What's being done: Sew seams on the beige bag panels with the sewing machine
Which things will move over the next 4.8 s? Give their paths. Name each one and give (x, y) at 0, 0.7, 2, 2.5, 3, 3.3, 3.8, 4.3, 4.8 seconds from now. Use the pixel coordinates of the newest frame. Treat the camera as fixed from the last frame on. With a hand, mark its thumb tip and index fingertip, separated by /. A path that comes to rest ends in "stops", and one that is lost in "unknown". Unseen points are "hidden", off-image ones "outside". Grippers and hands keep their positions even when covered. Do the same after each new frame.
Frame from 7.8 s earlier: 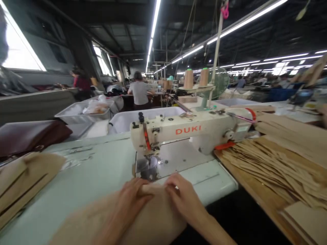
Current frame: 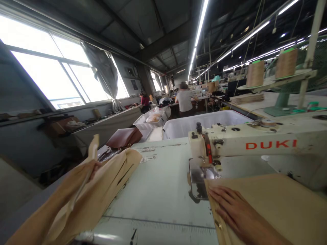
beige fabric panel with zipper edge: (266, 208) (297, 235) (297, 236) (290, 232) (288, 228) (287, 222) (274, 200) (273, 198) (266, 193)
beige fabric panel with slot: hidden (186, 204) (186, 210) (185, 208) (184, 204) (184, 200) (184, 183) stops
right hand: (215, 208)/(207, 191) (217, 213)/(207, 192) (218, 214)/(207, 197) (222, 213)/(206, 194) (224, 206)/(211, 196) (219, 192)/(209, 184) (215, 185)/(208, 179) (215, 185)/(208, 178) (215, 185)/(206, 176)

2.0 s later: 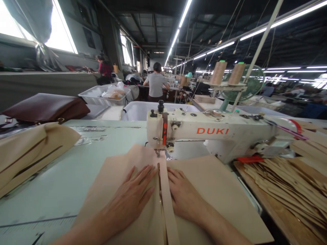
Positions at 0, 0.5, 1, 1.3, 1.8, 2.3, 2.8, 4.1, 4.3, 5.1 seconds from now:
beige fabric panel with zipper edge: (212, 197) (209, 196) (209, 193) (209, 189) (205, 175) (205, 173) (202, 170) (207, 194) (209, 193) (206, 195)
beige fabric panel with slot: (125, 197) (126, 194) (125, 191) (125, 186) (131, 167) (131, 166) (130, 167) outside outside outside
left hand: (152, 187)/(158, 169) (153, 187)/(160, 172) (155, 190)/(160, 171) (155, 191)/(160, 171) (155, 180)/(161, 161) (155, 181)/(161, 161) (154, 179)/(160, 160) (138, 232)/(146, 199) (138, 231)/(144, 204) outside/(155, 219)
right hand: (162, 193)/(155, 179) (166, 191)/(155, 176) (169, 184)/(159, 178) (167, 173)/(160, 167) (165, 167)/(161, 162) (166, 167)/(161, 161) (166, 167)/(160, 159) (168, 237)/(155, 229) (169, 228)/(164, 226) (167, 236)/(162, 239)

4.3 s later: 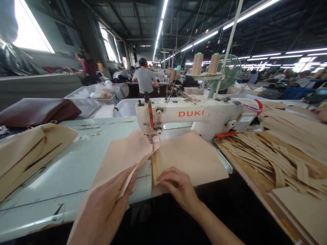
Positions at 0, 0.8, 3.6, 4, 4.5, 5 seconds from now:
beige fabric panel with zipper edge: (189, 159) (187, 161) (187, 142) (189, 143) (188, 140) (183, 137)
beige fabric panel with slot: (120, 170) (112, 181) (130, 152) (129, 156) (130, 150) (129, 143)
left hand: (136, 181)/(140, 169) (137, 195)/(148, 176) (148, 170)/(155, 164) (146, 175)/(156, 163) (148, 173)/(158, 156) (153, 171)/(155, 146)
right hand: (160, 184)/(157, 184) (160, 191)/(156, 193) (157, 145)/(156, 144) (155, 142)/(156, 143) (159, 143)/(157, 145) (161, 141)/(158, 142)

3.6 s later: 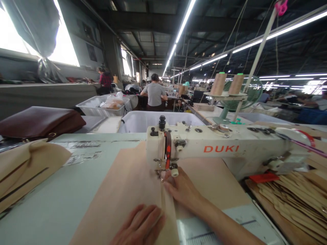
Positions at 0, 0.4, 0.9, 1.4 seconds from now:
beige fabric panel with zipper edge: (209, 185) (211, 184) (210, 181) (203, 174)
beige fabric panel with slot: (130, 194) (128, 198) (131, 192) (131, 178)
left hand: (152, 230)/(164, 221) (149, 240)/(165, 220) (153, 239)/(170, 211) (161, 235)/(165, 186)
right hand: (167, 183)/(165, 181) (164, 176)/(165, 176) (170, 180)/(166, 182) (172, 177)/(168, 177)

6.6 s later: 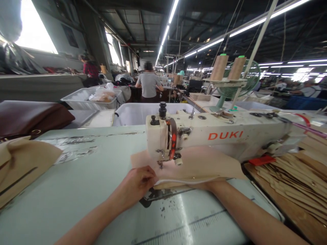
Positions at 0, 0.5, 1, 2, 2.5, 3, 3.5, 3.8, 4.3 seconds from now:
beige fabric panel with slot: (192, 165) (192, 166) (183, 160) (185, 160) (185, 159) (183, 159) (189, 157) stops
left hand: (158, 177)/(153, 191) (157, 195)/(160, 190) (160, 210)/(163, 177) (161, 208)/(162, 172) (163, 209)/(163, 173) (160, 204)/(164, 174) (156, 199)/(164, 173) (156, 199)/(163, 172) (160, 199)/(166, 172)

